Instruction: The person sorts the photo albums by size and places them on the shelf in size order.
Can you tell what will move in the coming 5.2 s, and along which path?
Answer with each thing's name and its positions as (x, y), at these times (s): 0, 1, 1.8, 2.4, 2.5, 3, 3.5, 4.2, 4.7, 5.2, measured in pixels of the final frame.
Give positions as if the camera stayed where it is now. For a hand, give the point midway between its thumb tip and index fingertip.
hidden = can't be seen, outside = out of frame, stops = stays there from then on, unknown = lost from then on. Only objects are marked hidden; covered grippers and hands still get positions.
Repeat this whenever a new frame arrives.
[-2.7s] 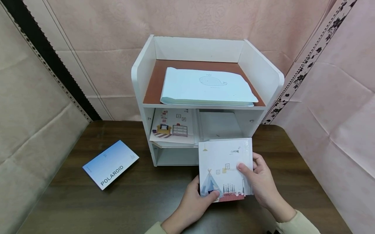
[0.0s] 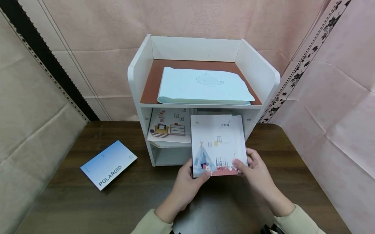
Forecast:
white photo album with tent illustration: (219, 145) (217, 135) (217, 134) (216, 132) (217, 131) (215, 126) (215, 123) stops
left hand: (207, 164) (206, 154) (207, 153) (208, 151) (207, 150) (207, 144) (208, 142) (206, 140) (206, 150) (188, 169)
right hand: (235, 155) (235, 146) (235, 148) (234, 151) (233, 151) (232, 147) (231, 143) (229, 141) (224, 151) (212, 162)

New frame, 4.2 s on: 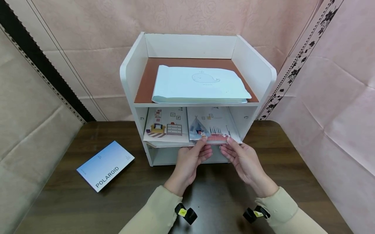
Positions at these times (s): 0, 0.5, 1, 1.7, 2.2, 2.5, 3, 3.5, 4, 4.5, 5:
blue Polaroid photo album: (105, 166) (105, 166) (105, 166) (105, 166) (105, 166) (110, 166) (111, 166) (116, 172) (121, 180) (122, 182) (124, 187)
left hand: (204, 139) (203, 149) (186, 169) (141, 168) (115, 154) (105, 150) (106, 154) (109, 164) (112, 175) (109, 178) (112, 179)
right hand: (226, 139) (221, 150) (210, 161) (184, 171) (160, 172) (146, 172) (138, 171) (134, 175) (132, 177) (132, 178) (135, 180)

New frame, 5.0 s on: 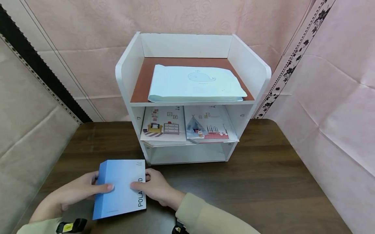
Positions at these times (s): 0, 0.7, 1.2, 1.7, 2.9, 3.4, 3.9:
blue Polaroid photo album: (122, 187) (147, 190) (170, 184) (178, 173) (180, 164) (176, 159) (171, 157)
left hand: (109, 179) (134, 179) (157, 176) (165, 179) (167, 172) (162, 167) (158, 169)
right hand: (133, 180) (158, 174) (179, 170) (188, 162) (190, 162) (184, 168) (179, 166)

